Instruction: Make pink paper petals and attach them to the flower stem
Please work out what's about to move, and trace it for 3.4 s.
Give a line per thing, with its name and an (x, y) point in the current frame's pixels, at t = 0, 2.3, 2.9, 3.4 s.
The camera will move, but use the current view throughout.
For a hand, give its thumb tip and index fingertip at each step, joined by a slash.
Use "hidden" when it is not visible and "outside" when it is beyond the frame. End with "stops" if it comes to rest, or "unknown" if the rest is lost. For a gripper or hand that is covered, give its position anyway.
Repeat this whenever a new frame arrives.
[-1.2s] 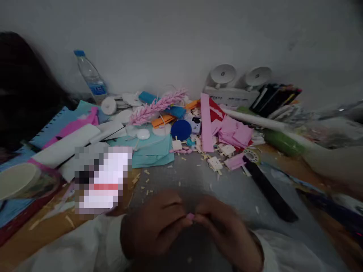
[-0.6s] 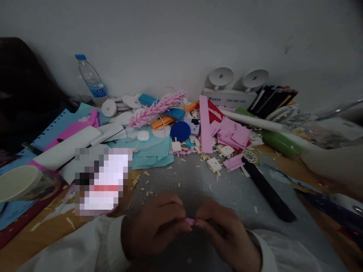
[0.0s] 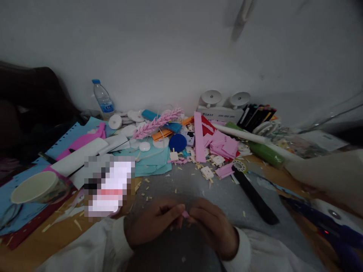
left hand: (186, 204)/(181, 226) (189, 142)/(191, 147) (147, 148)/(144, 144) (152, 141)/(149, 141)
right hand: (191, 220)/(187, 222) (192, 202)/(193, 200) (196, 199)/(209, 214) (196, 199)/(203, 213)

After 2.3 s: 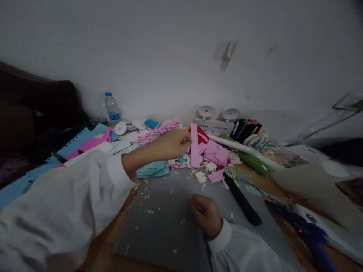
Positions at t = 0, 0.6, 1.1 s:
left hand: (184, 147)/(185, 151) (148, 153)/(145, 149) (153, 146)/(151, 146)
right hand: (185, 202)/(186, 201) (189, 199)/(199, 213) (189, 198)/(194, 211)

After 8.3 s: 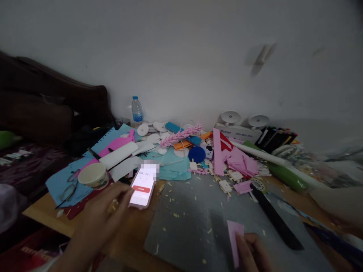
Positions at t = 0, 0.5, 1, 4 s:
white tissue paper: (125, 168) (134, 160) (199, 208) (210, 217)
left hand: (136, 193)/(138, 194) (132, 161)/(134, 166) (204, 193)/(200, 199) (209, 210)/(212, 216)

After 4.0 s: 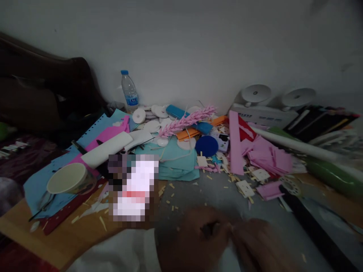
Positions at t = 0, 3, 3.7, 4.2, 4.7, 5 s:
white tissue paper: (231, 253) (228, 233) (233, 233) (237, 233) (236, 233) (237, 229)
smartphone in pink case: (136, 187) (136, 187) (138, 187) (130, 182) (136, 183) (136, 183)
left hand: (226, 229)/(229, 237) (189, 197)/(192, 175) (156, 177)/(137, 168) (149, 172)/(130, 166) (243, 219)/(233, 221) (241, 214)/(234, 223)
right hand: (235, 245)/(227, 237) (238, 224)/(240, 222) (243, 223)/(244, 221) (249, 223)/(245, 221) (243, 223)/(236, 217) (245, 228)/(245, 231)

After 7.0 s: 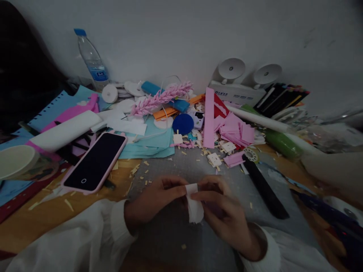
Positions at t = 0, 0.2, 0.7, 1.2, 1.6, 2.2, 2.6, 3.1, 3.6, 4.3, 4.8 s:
white tissue paper: (194, 202) (195, 201) (191, 201) (196, 200) (195, 198) (194, 198) (193, 195) (193, 194) (192, 194) (198, 197) (194, 197)
left hand: (190, 188)/(194, 194) (190, 187)/(194, 191) (191, 188)/(191, 196) (194, 193)/(193, 191) (194, 195)/(193, 187) (194, 193)/(195, 192) (192, 193)/(193, 193) (190, 193)/(194, 192) (191, 197)/(195, 196) (191, 197)/(199, 199) (190, 200)/(193, 201)
right hand: (200, 201)/(191, 199) (204, 202)/(192, 198) (194, 194)/(198, 191) (197, 194)/(199, 193) (204, 196)/(200, 192) (201, 195)/(199, 197) (197, 197)/(199, 193) (197, 195)/(199, 196) (198, 196)/(198, 198) (199, 201)/(194, 205) (198, 201)/(196, 210)

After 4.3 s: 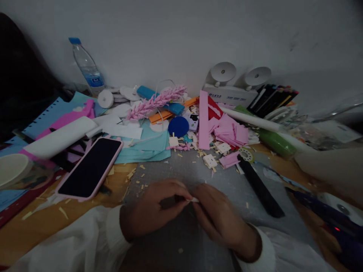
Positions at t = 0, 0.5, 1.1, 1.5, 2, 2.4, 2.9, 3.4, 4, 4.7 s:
pink paper rectangle: hidden hidden (202, 192) (202, 192) (202, 192) (197, 199) (177, 205) (179, 205) (179, 211) (181, 210)
white tissue paper: (194, 199) (190, 199) (191, 219) (190, 211) (183, 200) (176, 196) (180, 194) (185, 193) stops
left hand: (186, 200)/(194, 202) (185, 203)/(189, 203) (190, 223)/(191, 219) (191, 217)/(197, 208) (184, 201)/(185, 203) (177, 194)/(180, 205) (183, 196)/(189, 194) (182, 194)/(195, 184) (180, 196)/(196, 187) (180, 194)/(192, 186)
right hand: (195, 203)/(190, 208) (194, 204)/(192, 213) (195, 215)/(193, 223) (195, 209)/(199, 222) (212, 184)/(213, 184) (201, 188)/(203, 194) (183, 191)/(184, 191) (187, 193)/(182, 189) (184, 198)/(183, 195) (185, 197)/(186, 190)

